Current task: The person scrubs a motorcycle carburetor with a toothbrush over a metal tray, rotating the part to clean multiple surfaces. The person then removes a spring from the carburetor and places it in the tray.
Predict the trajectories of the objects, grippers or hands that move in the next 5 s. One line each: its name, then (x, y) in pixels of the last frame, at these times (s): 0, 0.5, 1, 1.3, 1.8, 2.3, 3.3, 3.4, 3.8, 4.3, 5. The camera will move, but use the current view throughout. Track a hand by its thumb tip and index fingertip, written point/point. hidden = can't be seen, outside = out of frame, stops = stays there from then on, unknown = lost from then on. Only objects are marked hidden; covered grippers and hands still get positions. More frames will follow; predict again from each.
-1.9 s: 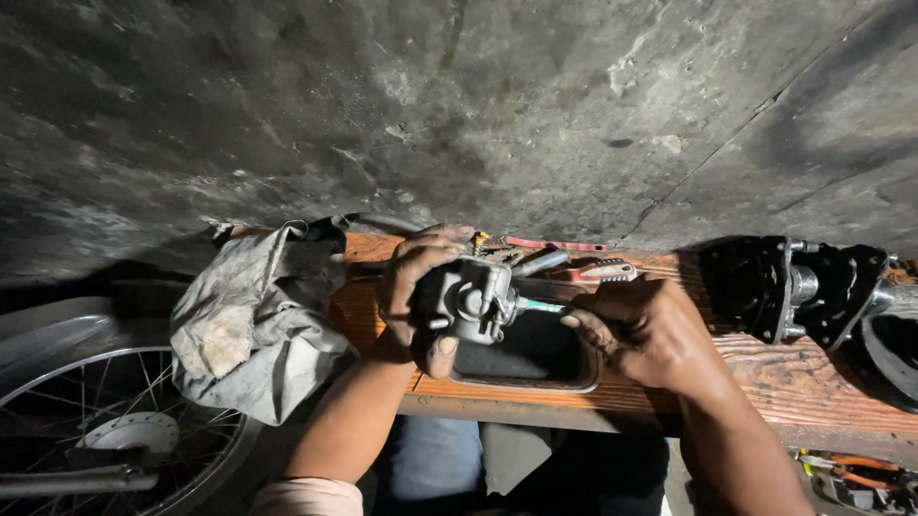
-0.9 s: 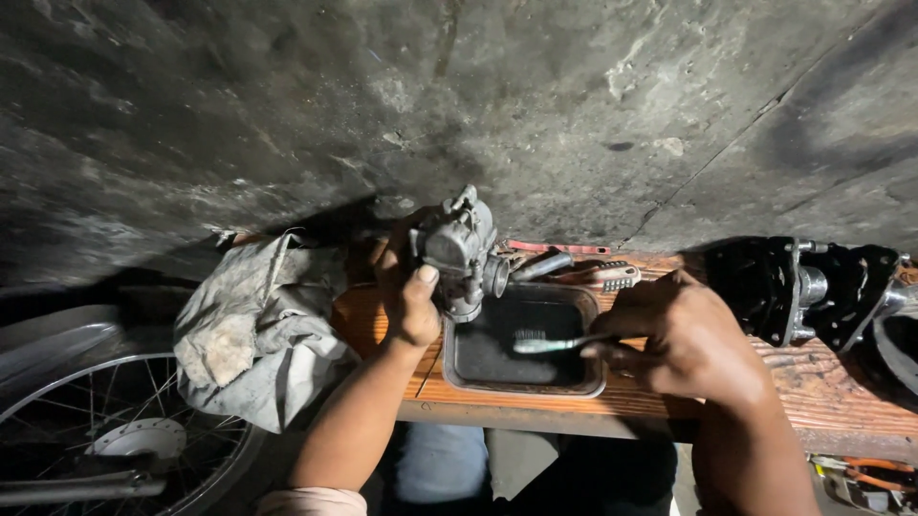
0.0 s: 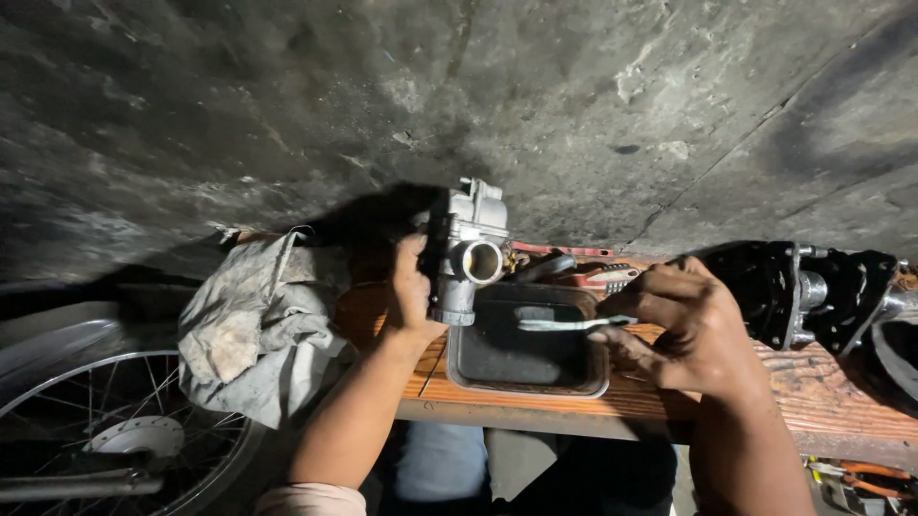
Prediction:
silver carburetor: (469, 252) (484, 258) (492, 271) (500, 267) (502, 263) (508, 257) (507, 251) (515, 250) (517, 261) (521, 258) (568, 279)
green and white toothbrush: (571, 324) (562, 324) (548, 323) (547, 318) (555, 312) (576, 300) (594, 311) (598, 310) (598, 312) hidden hidden
rectangular metal tray: (526, 341) (526, 341) (526, 341) (526, 341) (531, 342) (543, 334) (555, 348) (560, 350) (575, 343) stops
round carburetor cap: (455, 317) (461, 319) (468, 330) (488, 327) (500, 324) (522, 315) (532, 315) (540, 313) (539, 321) (599, 305) (649, 282)
left hand: (433, 225)/(446, 225) (459, 235)/(474, 250) (486, 235)/(480, 259) (494, 253)/(486, 246) (497, 256)/(480, 232) (490, 259)/(480, 211) (493, 253)/(476, 220) (498, 251)/(478, 215) (495, 273)/(489, 237) (499, 289)/(475, 233) (572, 327)/(536, 243)
right hand: (604, 337)/(605, 319) (589, 332)/(594, 316) (580, 345)/(572, 318) (586, 342)/(579, 313) (595, 336)/(592, 310) (592, 320)/(596, 274) (618, 322)/(625, 294) (621, 323)/(628, 292) (619, 325)/(619, 276) (581, 327)/(593, 291) (667, 292)/(622, 269)

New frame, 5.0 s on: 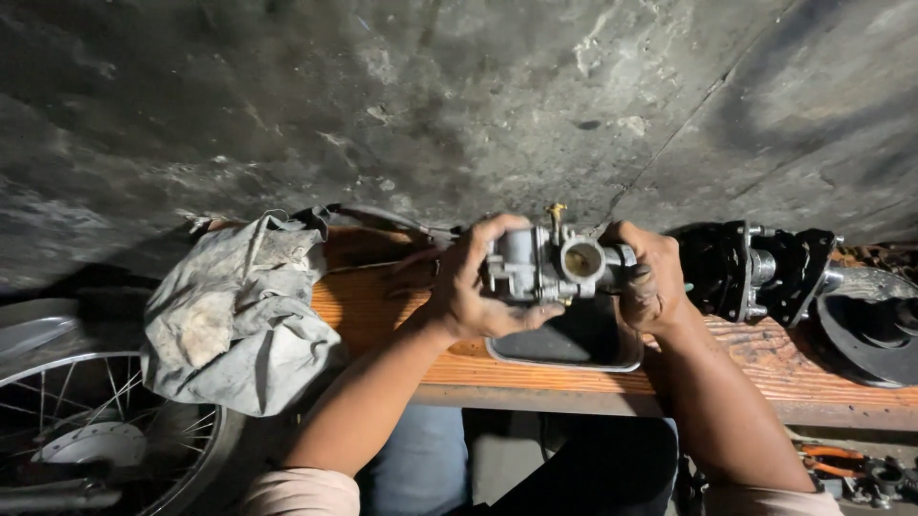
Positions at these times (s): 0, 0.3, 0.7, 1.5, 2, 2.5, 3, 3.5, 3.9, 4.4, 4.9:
silver carburetor: (552, 264) (555, 263) (555, 262) (560, 269) (561, 267) (536, 251) (523, 249) (495, 232) stops
coil spring: hidden hidden hidden hidden hidden (624, 258) (618, 255) (620, 239) (564, 310) (582, 306) (543, 288)
round carburetor cap: (627, 267) (627, 270) (631, 270) (631, 263) (651, 286) (666, 264) (685, 273) (715, 272) (616, 290) (657, 272) (567, 310)
left hand: (558, 307)/(523, 228) (569, 301)/(539, 221) (565, 288)/(540, 215) (580, 315)/(545, 233) (566, 276)/(549, 236) (535, 265)/(513, 210) (521, 266)/(504, 207) (490, 250)/(473, 197) (499, 248)/(467, 194) stops
right hand: (644, 273)/(601, 258) (646, 272)/(608, 263) (644, 306)/(614, 259) (657, 258)/(612, 269) (657, 322)/(628, 265) (663, 279)/(648, 237) (663, 265)/(665, 246) (695, 261)/(706, 239) (593, 291)/(591, 278) (641, 291)/(627, 264) (559, 331)/(571, 299)

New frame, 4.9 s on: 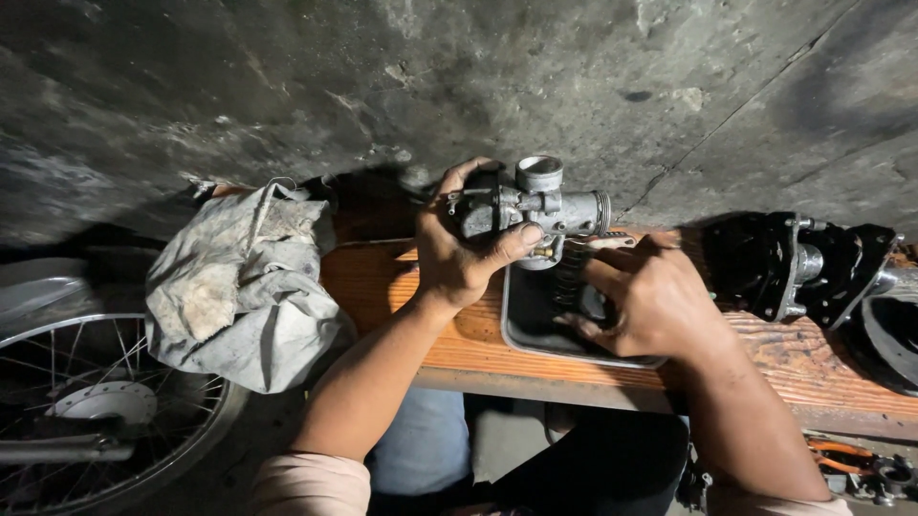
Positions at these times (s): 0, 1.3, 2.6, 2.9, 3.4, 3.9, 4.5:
silver carburetor: (529, 214) (528, 210) (544, 224) (543, 223) (540, 222) (530, 213) (508, 193)
coil spring: (571, 275) (571, 273) (571, 288) (570, 290) (570, 292) (571, 294) hidden
round carburetor cap: (595, 301) (605, 286) (605, 284) (604, 284) (614, 275) (608, 277) (546, 308)
left hand: (536, 236)/(497, 170) (532, 224)/(498, 172) (550, 237)/(513, 184) (550, 238)/(513, 185) (544, 234)/(510, 185) (534, 223)/(502, 184) (519, 202)/(483, 168)
right hand: (585, 323)/(601, 289) (573, 302)/(593, 267) (579, 304)/(592, 267) (579, 316)/(600, 269) (586, 285)/(582, 268) (572, 282)/(575, 260) (554, 324)/(561, 314)

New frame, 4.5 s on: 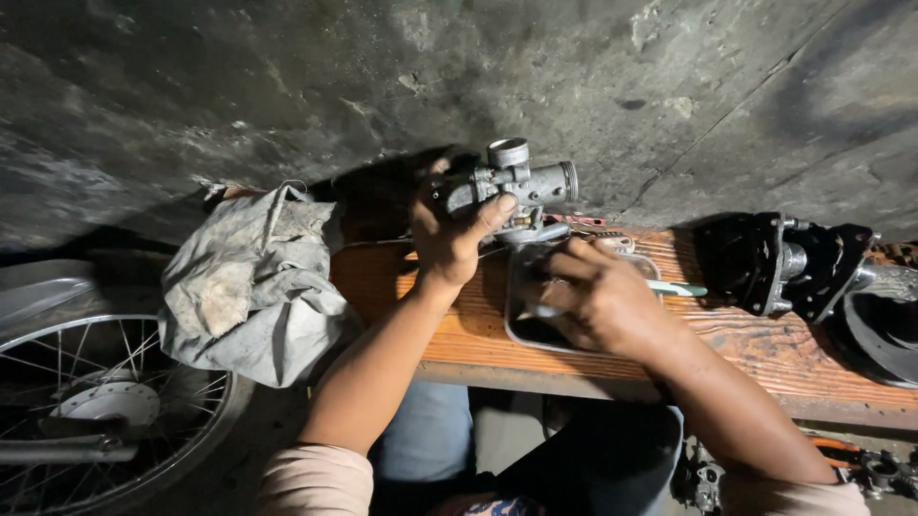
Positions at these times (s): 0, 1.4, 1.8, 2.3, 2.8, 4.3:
silver carburetor: (505, 191) (495, 186) (498, 189) (501, 193) (508, 198) (526, 210)
round carburetor cap: (542, 302) hidden hidden hidden (519, 281) (519, 281)
left hand: (516, 198)/(481, 167) (505, 196)/(467, 162) (511, 203)/(468, 165) (514, 205)/(476, 164) (515, 210)/(478, 169) (546, 251)/(477, 143)
right hand: (550, 318)/(557, 308) (521, 295)/(526, 272) (490, 295)/(509, 266) (510, 313)/(528, 255) (521, 312)/(532, 268) (613, 252)/(626, 221)

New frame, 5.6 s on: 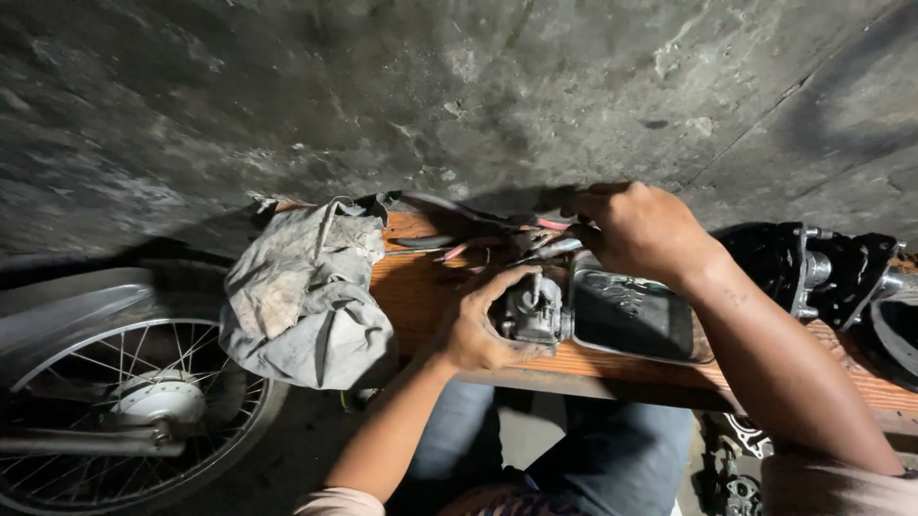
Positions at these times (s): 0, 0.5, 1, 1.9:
left hand: (549, 353)/(539, 274) (545, 365)/(537, 295) (553, 351)/(536, 286) (557, 349)/(541, 289)
right hand: (572, 235)/(572, 220) (629, 246)/(631, 243) (633, 245)/(642, 246) (634, 255)/(648, 257)

